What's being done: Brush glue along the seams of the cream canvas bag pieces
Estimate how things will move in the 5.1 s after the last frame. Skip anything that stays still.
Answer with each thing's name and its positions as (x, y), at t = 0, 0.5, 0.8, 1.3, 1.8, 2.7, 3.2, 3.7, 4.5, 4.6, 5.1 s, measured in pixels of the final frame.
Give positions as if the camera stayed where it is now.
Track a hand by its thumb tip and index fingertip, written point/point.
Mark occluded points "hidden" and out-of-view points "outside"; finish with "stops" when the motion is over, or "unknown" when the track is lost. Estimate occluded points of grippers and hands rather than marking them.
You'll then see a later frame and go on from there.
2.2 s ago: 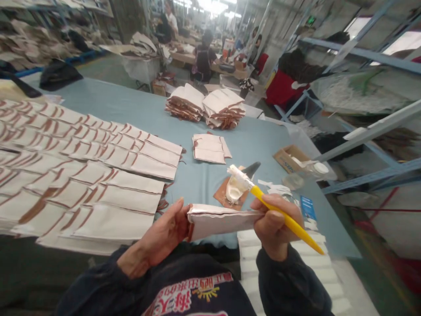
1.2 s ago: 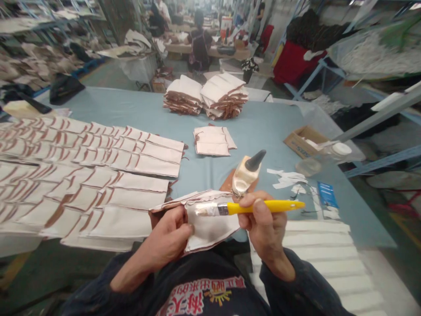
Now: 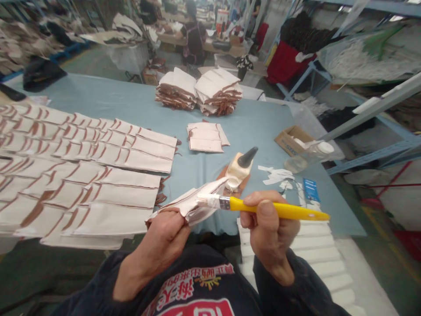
yellow-handled glue brush: (260, 208) (242, 208) (243, 207) (240, 176) (217, 172) (245, 183) (245, 184) (250, 184) (243, 203) (249, 197) (245, 203)
cream canvas bag piece with brown trim: (189, 204) (187, 198) (191, 198) (193, 195) (188, 206) (208, 200) (205, 202) (196, 200) (199, 186) stops
left hand: (186, 222)/(182, 240) (185, 218)/(188, 232) (186, 217)/(189, 231) (191, 212)/(204, 217) (195, 228)/(211, 239) (200, 194)/(204, 193) (193, 200)/(196, 203) (191, 199)/(199, 205) (191, 205)/(197, 215) stops
right hand: (264, 201)/(245, 206) (240, 197)/(228, 210) (240, 193)/(229, 208) (250, 175)/(237, 176) (216, 173)/(208, 171) (249, 184)/(234, 179) (236, 179)/(226, 182) (248, 180)/(235, 185) (234, 196)/(225, 206) (239, 194)/(229, 201) (241, 195)/(229, 203)

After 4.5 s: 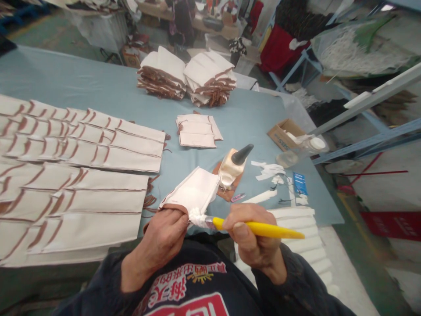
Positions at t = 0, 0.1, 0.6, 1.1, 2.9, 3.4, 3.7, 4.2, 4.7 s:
yellow-handled glue brush: (245, 227) (251, 219) (246, 227) (202, 172) hidden (258, 225) (249, 253) (233, 265) hidden
cream canvas bag piece with brown trim: (191, 195) (191, 195) (191, 194) (193, 212) (191, 225) (175, 206) (178, 211) (182, 206) (186, 204)
left hand: (182, 219)/(189, 229) (182, 218)/(191, 226) (182, 219)/(191, 226) (192, 237)/(203, 247) (181, 213)/(172, 226) (176, 222)/(177, 242) (175, 224)/(177, 243) (176, 225)/(176, 245) (178, 223)/(184, 235)
right hand: (233, 219)/(223, 228) (239, 216)/(227, 223) (242, 217)/(227, 225) (203, 171)/(195, 172) unknown

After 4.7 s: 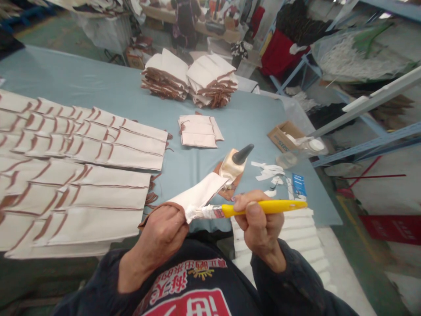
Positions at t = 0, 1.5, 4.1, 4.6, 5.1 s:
yellow-handled glue brush: hidden (249, 209) hidden hidden (242, 182)
cream canvas bag piece with brown trim: (189, 198) (196, 218) (151, 203) (142, 211) (143, 213)
left hand: (182, 215)/(187, 227) (186, 220)/(181, 223) (123, 188)/(111, 188) (132, 174)/(132, 175) (121, 202)/(117, 201)

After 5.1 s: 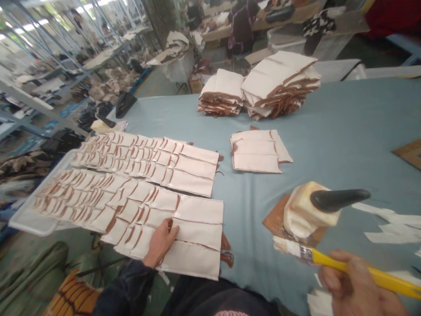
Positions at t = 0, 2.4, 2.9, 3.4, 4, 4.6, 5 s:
yellow-handled glue brush: (342, 268) outside hidden hidden hidden hidden hidden
cream canvas bag piece with brown trim: (194, 235) (179, 233) stops
cream canvas bag piece with brown trim: (255, 151) outside outside outside outside outside outside
right hand: (342, 257)/(324, 256) outside unknown

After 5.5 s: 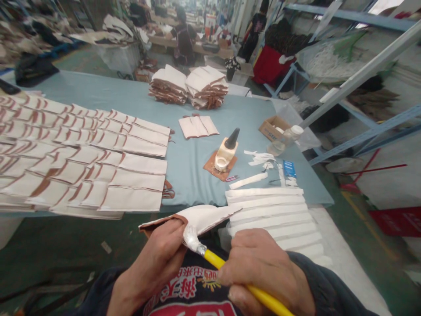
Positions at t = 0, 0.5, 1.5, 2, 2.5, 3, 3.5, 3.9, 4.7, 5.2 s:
yellow-handled glue brush: (234, 275) (252, 198) (250, 221) (224, 200) (238, 174) (234, 175) (230, 262) (236, 258) (221, 208) (235, 191)
cream canvas bag piece with brown trim: (194, 219) (215, 225) (206, 224) (199, 220) (202, 210) (192, 213) (182, 213) (186, 212) (193, 228) (195, 225)
left hand: (183, 235)/(191, 252) (195, 221)/(204, 222) (196, 213)/(202, 220) (191, 211)/(193, 220) (176, 195)/(188, 204) (180, 227)/(179, 244) (173, 230)/(168, 250) (183, 229)/(183, 245) (185, 220)/(178, 229) (183, 218)/(181, 224)
right hand: (229, 290)/(221, 287) (262, 183)/(248, 199) (243, 216)/(231, 220) (228, 198)/(218, 202) (234, 171)/(223, 170) (232, 180)/(223, 169) (216, 272)/(204, 261) (218, 267)/(203, 259) (213, 205)/(204, 212) (225, 188)/(214, 186)

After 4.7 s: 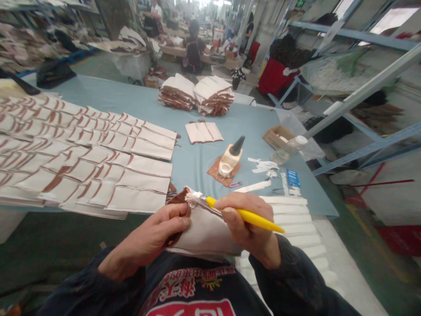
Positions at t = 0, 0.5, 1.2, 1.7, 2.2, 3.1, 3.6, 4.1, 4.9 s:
yellow-handled glue brush: (235, 212) (247, 196) (235, 182) (256, 245) (243, 252) (241, 209) (247, 199) (226, 191) (251, 213)
cream canvas bag piece with brown trim: (204, 230) (205, 228) (208, 221) (194, 231) (192, 219) (216, 238) (207, 239) (203, 221) (188, 226)
left hand: (197, 222)/(189, 230) (195, 219)/(191, 226) (194, 236)/(194, 248) (183, 238)/(182, 252) (189, 231)/(188, 248) (211, 225)/(199, 233) (200, 225)/(197, 231) (196, 214)/(205, 220) (182, 230)/(192, 243)
right hand: (227, 208)/(218, 214) (237, 193)/(227, 190) (234, 179)/(226, 177) (242, 250)/(226, 250) (236, 250)/(221, 255) (233, 205)/(224, 210) (238, 196)/(227, 200) (224, 189)/(215, 186) (241, 208)/(230, 210)

